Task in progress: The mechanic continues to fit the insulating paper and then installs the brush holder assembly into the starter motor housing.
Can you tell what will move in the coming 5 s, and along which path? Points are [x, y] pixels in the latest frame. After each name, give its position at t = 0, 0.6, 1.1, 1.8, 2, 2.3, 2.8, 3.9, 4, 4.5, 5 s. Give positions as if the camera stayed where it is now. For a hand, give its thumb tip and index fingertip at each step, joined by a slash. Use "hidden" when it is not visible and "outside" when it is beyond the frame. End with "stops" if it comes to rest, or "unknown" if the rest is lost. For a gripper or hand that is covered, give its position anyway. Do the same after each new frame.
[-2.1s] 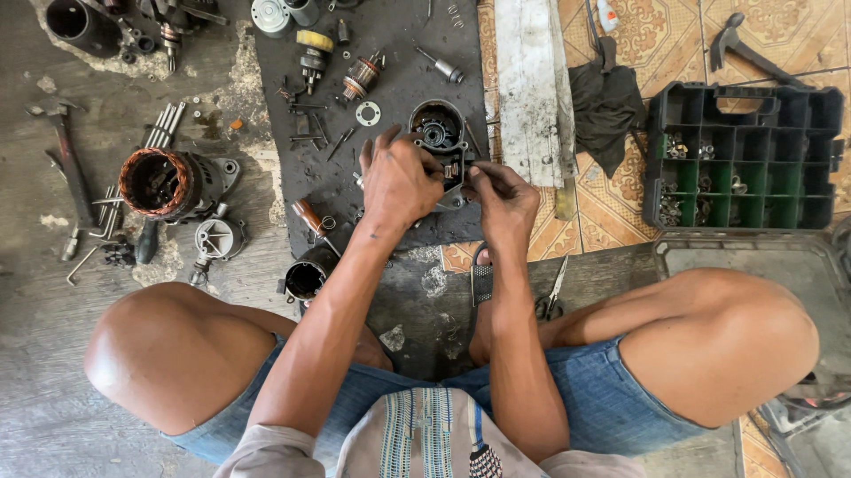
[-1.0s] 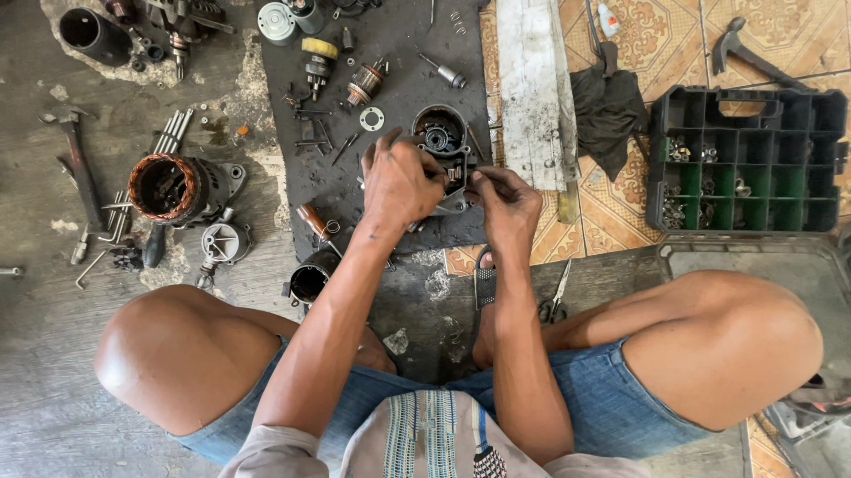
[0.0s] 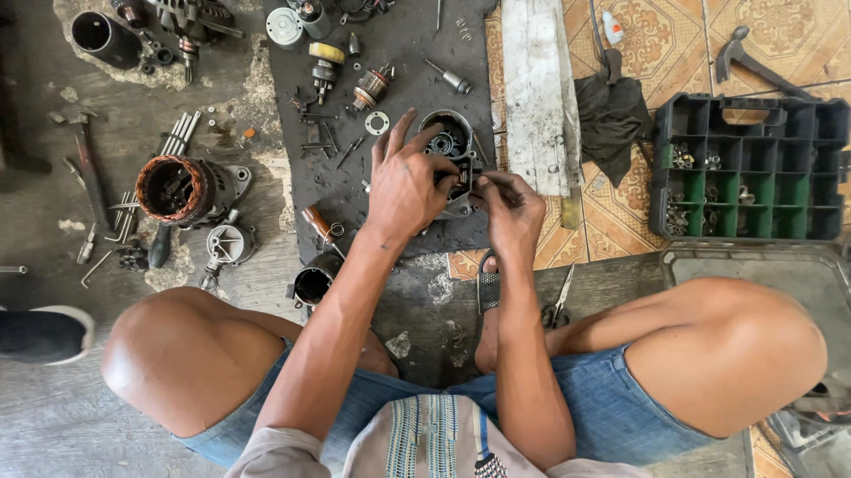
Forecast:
silver starter motor housing: [447, 162] [448, 162] [447, 162] [445, 163] [445, 165] [444, 166] [446, 169] [455, 181] stops
right hand: [481, 179]/[481, 175] [492, 177]/[486, 172] [484, 181]/[484, 176] [474, 212]/[483, 210] [475, 213]/[482, 210] [494, 210]/[498, 210] [516, 215]/[524, 211] [505, 227]/[497, 222] [504, 229]/[504, 223] [508, 228]/[506, 225] [516, 231]/[516, 226]

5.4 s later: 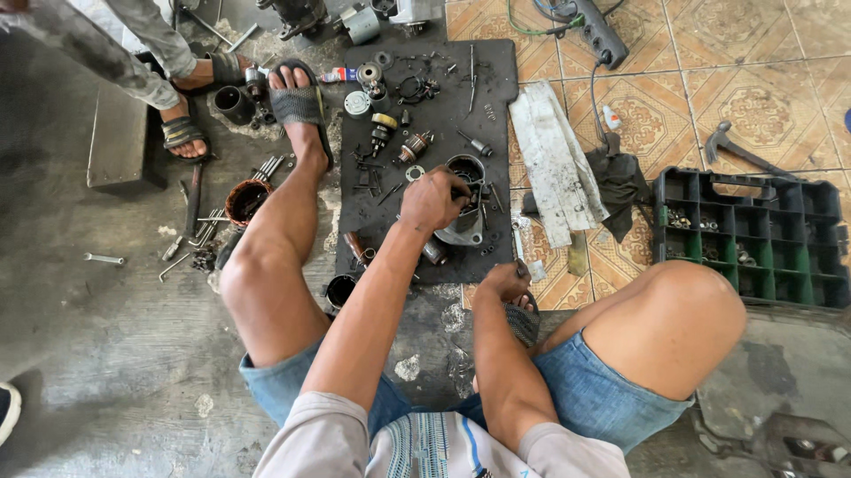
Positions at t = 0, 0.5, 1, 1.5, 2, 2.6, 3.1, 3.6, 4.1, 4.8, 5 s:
right hand: [518, 264]/[518, 260] [519, 268]/[519, 263] [521, 270]/[520, 265] [521, 268]/[524, 262] [519, 270]/[523, 264] [492, 245]/[499, 240] [502, 199]/[509, 196] [493, 203]/[495, 195] [486, 213]/[495, 204] [509, 205]/[513, 200] [496, 247]/[499, 239]

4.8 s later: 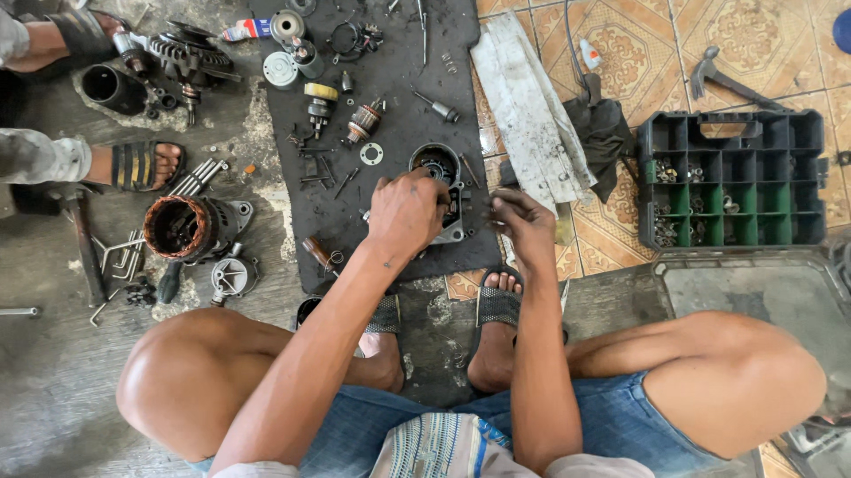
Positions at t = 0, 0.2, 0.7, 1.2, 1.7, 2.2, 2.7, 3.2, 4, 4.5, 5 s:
right hand: [493, 201]/[495, 191] [479, 237]/[480, 226] [469, 237]/[472, 228] [476, 242]/[482, 231] [478, 244]/[488, 223] [473, 244]/[480, 230] [465, 241]/[465, 230] [481, 218]/[486, 210] [471, 216]/[473, 202] stops

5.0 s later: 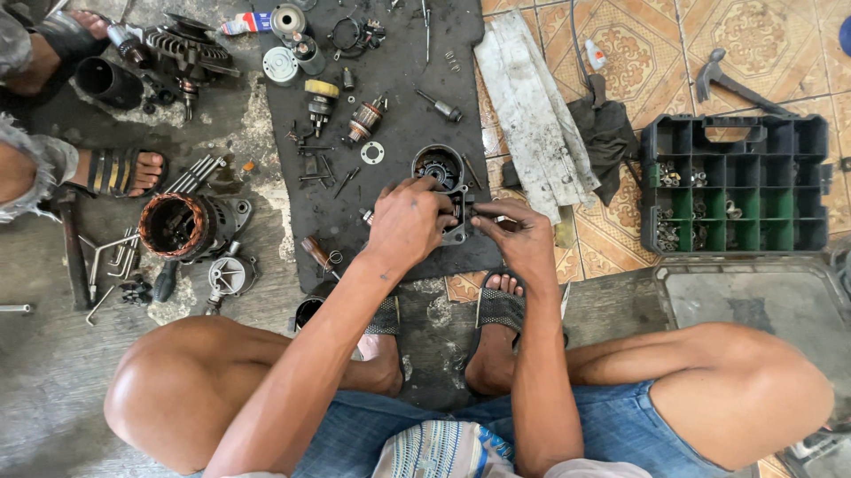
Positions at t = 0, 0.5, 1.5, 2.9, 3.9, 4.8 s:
right hand: [472, 220]/[475, 205] [475, 217]/[479, 203] [480, 205]/[475, 215] [479, 205]/[476, 228] [477, 210]/[472, 225] [470, 214]/[467, 226]

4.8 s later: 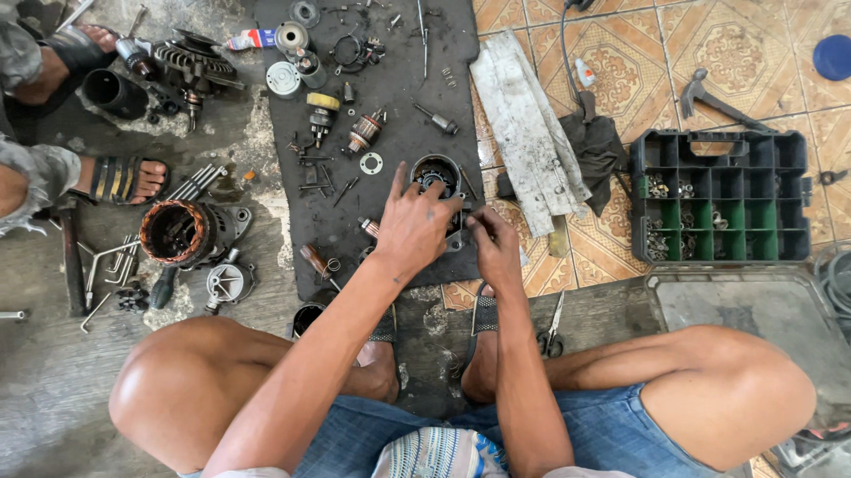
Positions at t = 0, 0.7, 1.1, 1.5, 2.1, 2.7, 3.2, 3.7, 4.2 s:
right hand: [466, 221]/[464, 233] [470, 216]/[466, 230] [473, 213]/[470, 236] [471, 214]/[471, 238] [470, 212]/[466, 233] [468, 221]/[468, 212] [471, 220]/[466, 228] [465, 219]/[466, 218] [465, 220]/[467, 213]

